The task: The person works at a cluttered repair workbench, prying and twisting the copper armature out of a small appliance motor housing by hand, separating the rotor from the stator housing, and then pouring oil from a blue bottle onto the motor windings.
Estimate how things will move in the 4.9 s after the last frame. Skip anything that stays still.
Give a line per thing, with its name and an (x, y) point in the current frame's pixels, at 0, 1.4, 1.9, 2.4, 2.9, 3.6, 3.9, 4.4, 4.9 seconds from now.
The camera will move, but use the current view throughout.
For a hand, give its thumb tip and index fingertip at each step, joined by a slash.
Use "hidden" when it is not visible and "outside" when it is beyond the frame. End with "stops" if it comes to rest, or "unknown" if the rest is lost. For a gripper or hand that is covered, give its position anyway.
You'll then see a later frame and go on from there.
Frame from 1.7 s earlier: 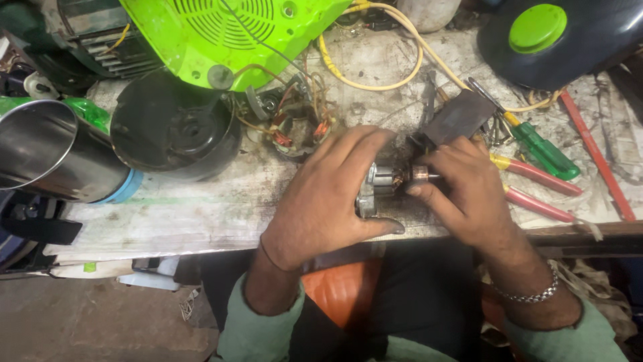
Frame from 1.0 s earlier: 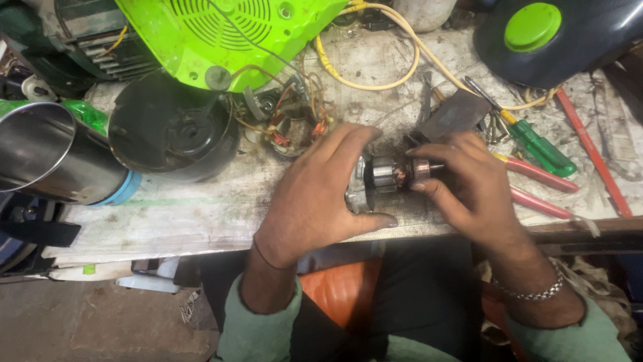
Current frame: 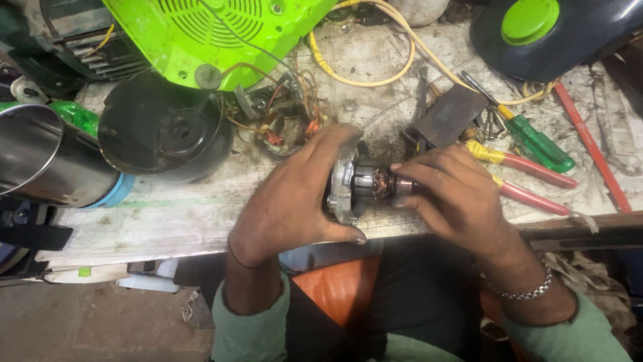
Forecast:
copper motor armature with black fan: (368, 181) (368, 181) (366, 179) (360, 174) (360, 171) (380, 184) (451, 159) (478, 136) (491, 117)
round grey metal motor housing: (342, 185) (336, 180) (337, 166) (337, 160) (336, 158) (336, 160) (338, 163) (345, 169) (353, 163)
left hand: (363, 244)/(355, 128) (352, 233)/(350, 128) (344, 213)/(336, 118) (331, 210)/(332, 117) (330, 207)/(330, 117) (334, 207)/(330, 121) (334, 208)/(328, 120) (346, 211)/(344, 125) (352, 209)/(331, 121)
right hand: (393, 203)/(399, 166) (405, 190)/(398, 175) (392, 201)/(398, 170) (379, 200)/(394, 162) (371, 200)/(397, 164) (397, 211)/(422, 180) (499, 165)/(492, 146) (528, 136)/(501, 138) (539, 137)/(522, 133)

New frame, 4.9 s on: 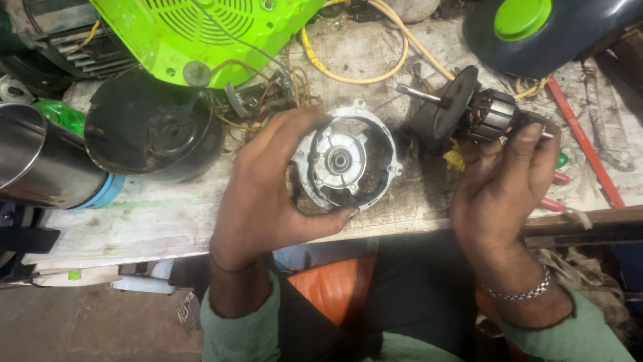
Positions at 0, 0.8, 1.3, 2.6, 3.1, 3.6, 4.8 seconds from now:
copper motor armature with black fan: (484, 114) (444, 119) (430, 113) (365, 95) stops
round grey metal motor housing: (346, 161) (355, 187) (361, 185) (365, 189) (367, 190) (367, 189) (354, 183)
blue oil bottle: hidden hidden outside outside outside outside (473, 107)
left hand: (345, 208)/(323, 119) (344, 226)/(333, 139) (375, 232)/(346, 123) (380, 230)/(354, 130) (373, 236)/(350, 135) (376, 233)/(348, 132) (361, 227)/(331, 123)
right hand: (532, 134)/(515, 130) (478, 136)/(495, 128) (457, 139)/(491, 109) outside unknown

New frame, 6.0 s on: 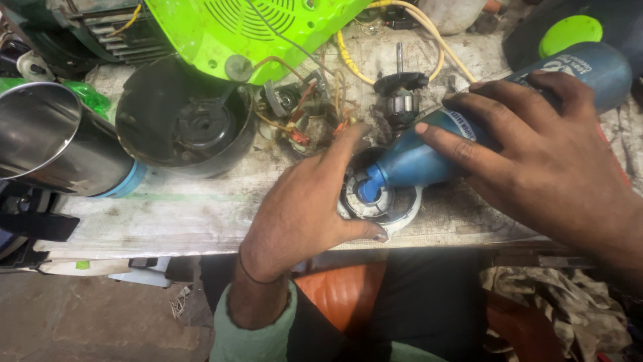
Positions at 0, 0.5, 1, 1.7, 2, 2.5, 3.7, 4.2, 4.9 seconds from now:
round grey metal motor housing: (378, 189) (378, 189) (377, 188) (382, 192) (379, 194) (378, 194) (392, 196) stops
blue oil bottle: (497, 119) (509, 123) (517, 137) (586, 36) (523, 20) (488, 59) stops
left hand: (384, 236)/(359, 127) (384, 235)/(359, 126) (382, 235)/(358, 126) (386, 230)/(364, 136) (374, 234)/(358, 137) (324, 161)/(308, 103) (398, 260)/(379, 140) (402, 276)/(389, 143) (414, 271)/(391, 137)
right hand: (471, 180)/(426, 136) (483, 178)/(442, 133) (480, 186)/(446, 137) (620, 12)/(595, 11) outside (549, 35)/(578, 13) (399, 244)/(441, 166) stops

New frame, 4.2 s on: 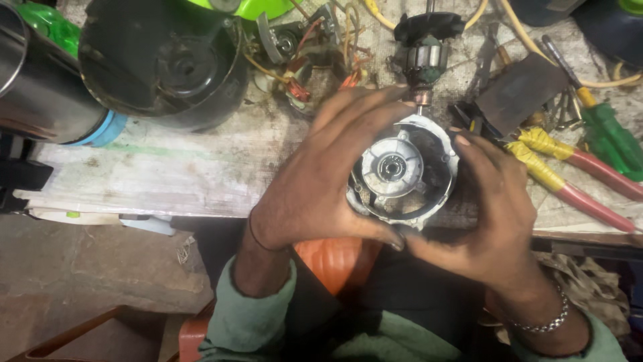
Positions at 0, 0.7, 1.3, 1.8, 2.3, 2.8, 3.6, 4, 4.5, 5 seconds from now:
left hand: (403, 252)/(407, 106) (416, 248)/(409, 99) (407, 261)/(412, 107) (410, 240)/(399, 102) (401, 249)/(399, 107) (396, 253)/(396, 109) (399, 245)/(394, 106) (398, 243)/(390, 107) (388, 239)/(391, 109) (384, 234)/(396, 102)
right hand: (403, 221)/(463, 139) (405, 220)/(465, 135) (401, 221)/(460, 137) (407, 229)/(470, 129) (406, 223)/(476, 139) (406, 219)/(469, 141) (408, 218)/(466, 139) (405, 218)/(460, 140) (398, 220)/(452, 142) (392, 224)/(449, 146)

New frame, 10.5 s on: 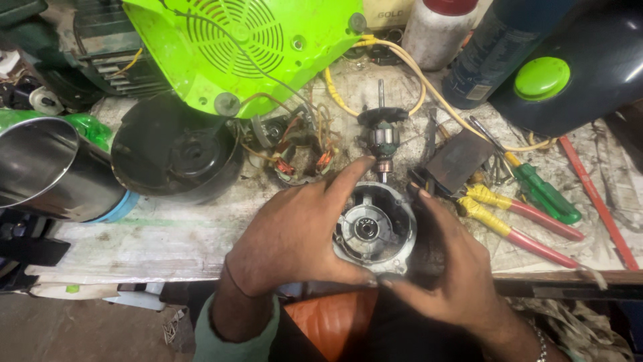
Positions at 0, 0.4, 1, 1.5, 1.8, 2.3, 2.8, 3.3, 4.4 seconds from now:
left hand: (378, 278)/(364, 157) (376, 273)/(365, 157) (373, 272)/(364, 157) (373, 273)/(365, 156) (372, 272)/(366, 156) (374, 271)/(369, 155) (372, 273)/(367, 155) (368, 295)/(379, 161) (381, 277)/(375, 173)
right hand: (387, 277)/(427, 193) (391, 275)/(422, 189) (393, 271)/(424, 189) (391, 271)/(422, 191) (391, 271)/(422, 191) (391, 271)/(422, 192) (390, 271)/(426, 189) (388, 281)/(426, 198) (390, 274)/(437, 205)

